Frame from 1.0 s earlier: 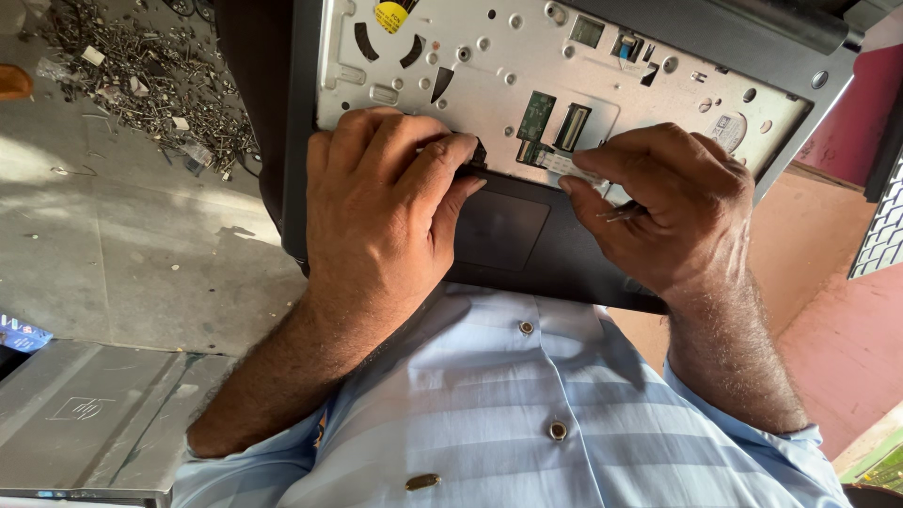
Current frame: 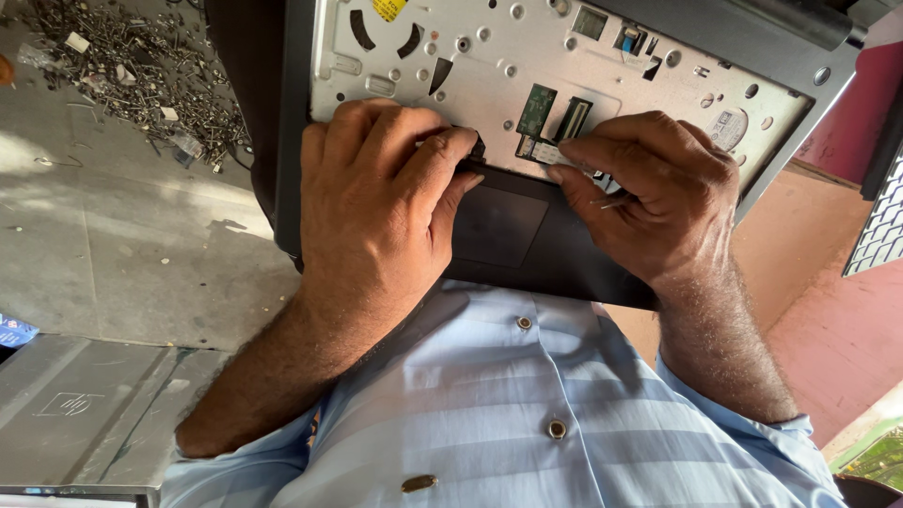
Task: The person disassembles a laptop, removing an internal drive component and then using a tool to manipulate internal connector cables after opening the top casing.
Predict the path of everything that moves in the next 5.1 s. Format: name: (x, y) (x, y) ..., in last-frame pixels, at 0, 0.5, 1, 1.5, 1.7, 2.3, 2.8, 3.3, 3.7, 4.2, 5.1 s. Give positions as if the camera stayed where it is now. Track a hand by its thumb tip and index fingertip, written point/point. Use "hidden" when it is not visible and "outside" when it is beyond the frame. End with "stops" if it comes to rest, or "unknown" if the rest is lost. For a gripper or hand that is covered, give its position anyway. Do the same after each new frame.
metal tweezers: (615, 202) (612, 198) (611, 206) (762, 150) (742, 96) (565, 264) (664, 110) (634, 68) (624, 57) (605, 60) (607, 62)
left hand: (476, 177)/(463, 140) (443, 147)/(410, 109) (483, 173)/(465, 132) (387, 139)/(345, 109) (361, 145)/(325, 110) (550, 302)/(531, 255) (543, 241)/(519, 177) (445, 178)/(386, 119) (441, 179)/(384, 118) stops
right hand: (559, 164)/(574, 147) (554, 168)/(573, 140) (550, 170)/(573, 138) (740, 164)/(755, 107) (735, 101)/(767, 58) (608, 276)/(612, 242) (654, 114)/(693, 84) (625, 64)/(669, 31) (617, 67)/(650, 38) (616, 70)/(629, 42) (589, 85)/(617, 38)

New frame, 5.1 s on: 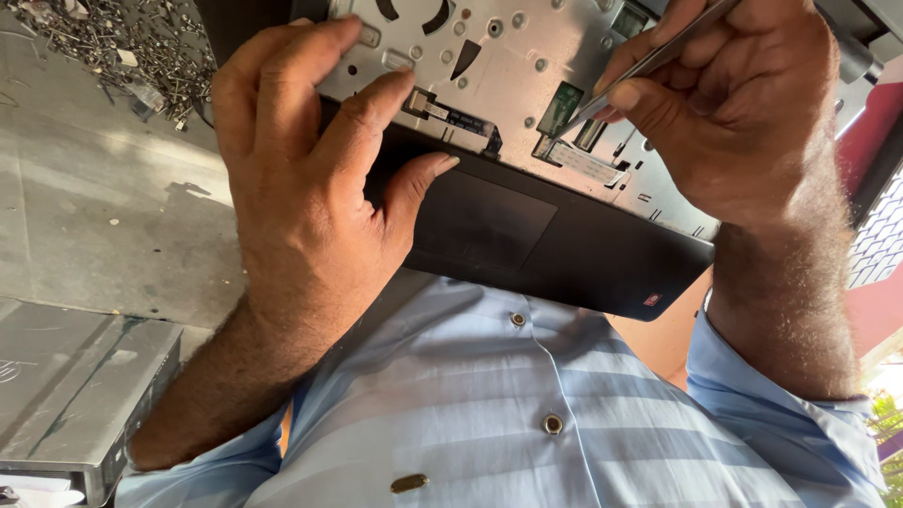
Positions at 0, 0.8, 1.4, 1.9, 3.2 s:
right hand: (624, 86)/(667, 40) (625, 83)/(660, 46) (645, 69)/(669, 27) (683, 142)/(721, 113) (574, 172)/(595, 168)

